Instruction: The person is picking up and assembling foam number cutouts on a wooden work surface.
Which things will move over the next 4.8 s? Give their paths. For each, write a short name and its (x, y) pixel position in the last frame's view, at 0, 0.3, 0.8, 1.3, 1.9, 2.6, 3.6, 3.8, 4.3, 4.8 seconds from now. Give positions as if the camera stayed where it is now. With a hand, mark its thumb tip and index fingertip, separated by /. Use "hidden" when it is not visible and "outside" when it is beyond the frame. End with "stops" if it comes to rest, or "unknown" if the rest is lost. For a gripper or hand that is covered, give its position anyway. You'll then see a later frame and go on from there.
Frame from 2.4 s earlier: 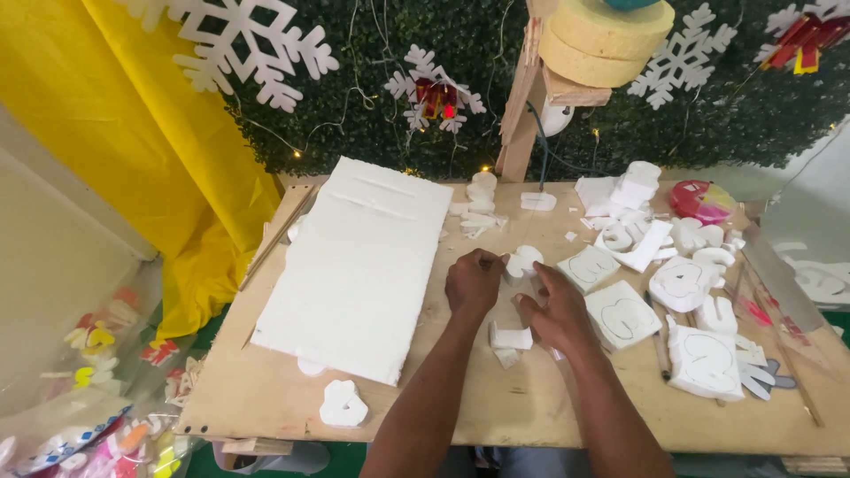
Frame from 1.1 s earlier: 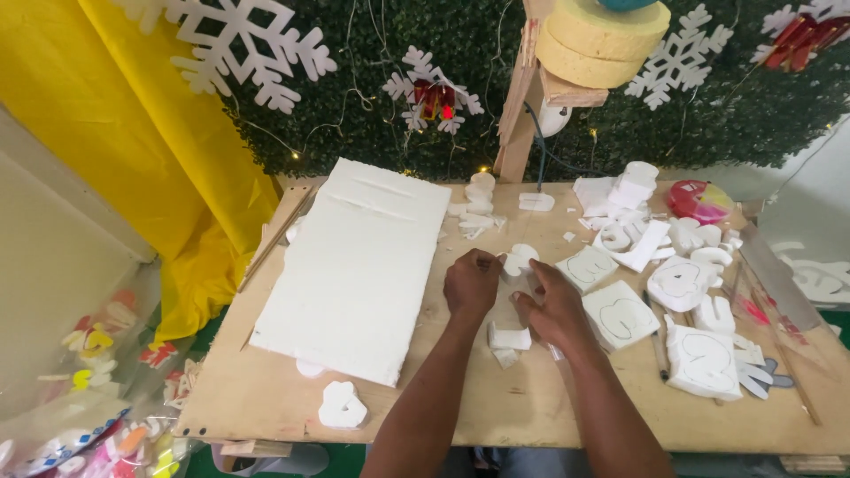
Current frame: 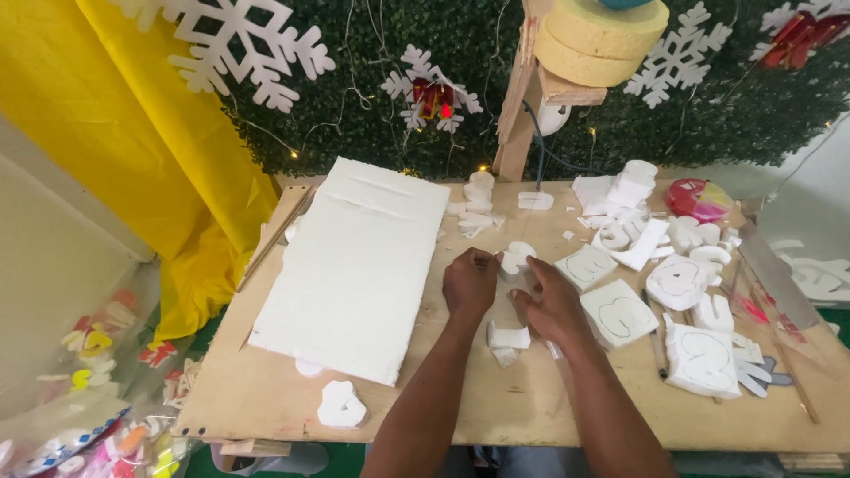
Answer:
small white foam number cutout: (518, 259) (517, 259) (517, 259) (517, 259) (521, 260) (525, 264) (532, 271) (528, 269) (526, 273) (527, 276)
left hand: (497, 261)/(493, 262) (496, 261)/(492, 263) (497, 259)/(489, 260) (497, 260)/(492, 260) (501, 262)/(496, 260) (503, 268)/(501, 263) (508, 270)/(504, 263) (506, 275)/(499, 267) (506, 272)/(505, 253) (508, 274)/(512, 270)
right hand: (519, 291)/(533, 260) (518, 292)/(532, 261) (518, 292)/(532, 261) (518, 292)/(532, 262) (520, 294)/(535, 264) (524, 300)/(542, 271) (548, 275)/(557, 261) (551, 270)/(550, 254) stops

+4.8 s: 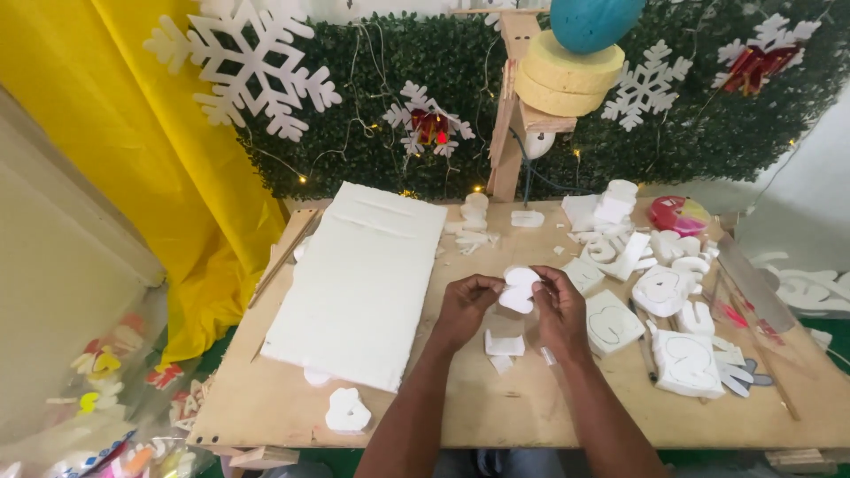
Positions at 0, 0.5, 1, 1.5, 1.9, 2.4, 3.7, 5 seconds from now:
left hand: (502, 288)/(506, 284) (509, 291)/(509, 286) (508, 290)/(506, 284) (513, 295)/(511, 277) (514, 293)/(500, 263) (511, 288)/(495, 263) (505, 290)/(501, 269) (500, 283)/(492, 273)
right hand: (539, 286)/(535, 271) (544, 286)/(538, 269) (543, 287)/(538, 272) (549, 282)/(529, 279) (539, 281)/(520, 281) (522, 293)/(521, 282) (530, 294)/(527, 282) (522, 295)/(525, 279)

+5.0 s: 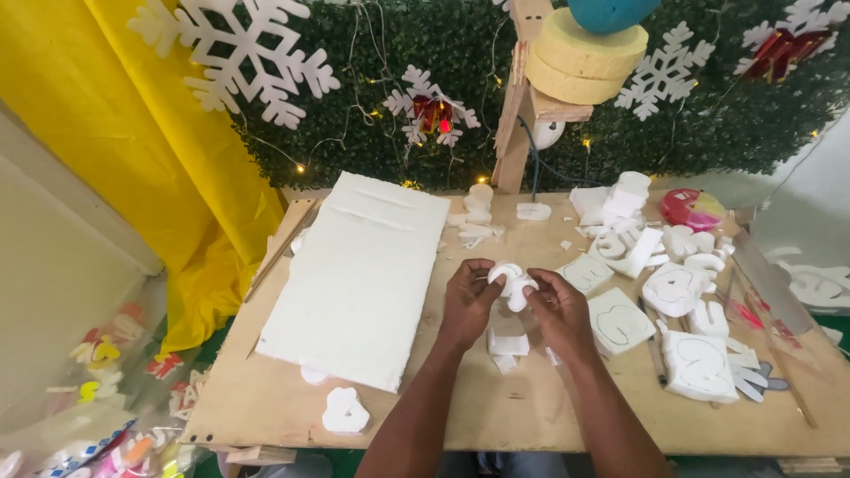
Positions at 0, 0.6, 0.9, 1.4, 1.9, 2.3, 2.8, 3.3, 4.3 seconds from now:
small white foam number cutout: (513, 284) (522, 283) (521, 280) (516, 273) (515, 276) (519, 275) (517, 272) (530, 283) (512, 277)
right hand: (525, 290)/(529, 273) (537, 284)/(544, 268) (535, 287)/(545, 268) (532, 296)/(534, 275) (528, 290)/(544, 266) (528, 290)/(541, 266) (515, 298)/(532, 269) (542, 294)/(529, 276) (529, 292)/(529, 279)

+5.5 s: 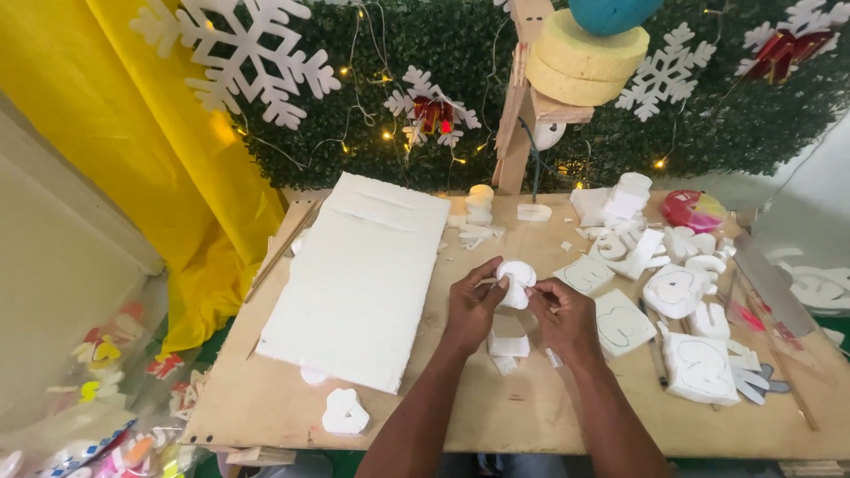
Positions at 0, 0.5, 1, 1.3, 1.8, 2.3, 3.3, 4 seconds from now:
left hand: (507, 282)/(501, 261) (504, 279)/(499, 261) (505, 278)/(497, 260) (506, 281)/(494, 264) (499, 279)/(486, 260) (496, 275)/(492, 266) (487, 274)/(491, 270) (493, 283)/(489, 268)
right hand: (529, 291)/(526, 293) (528, 294)/(527, 297) (530, 292)/(526, 290) (531, 292)/(528, 290) (527, 289)/(526, 281) (540, 283)/(537, 274) stops

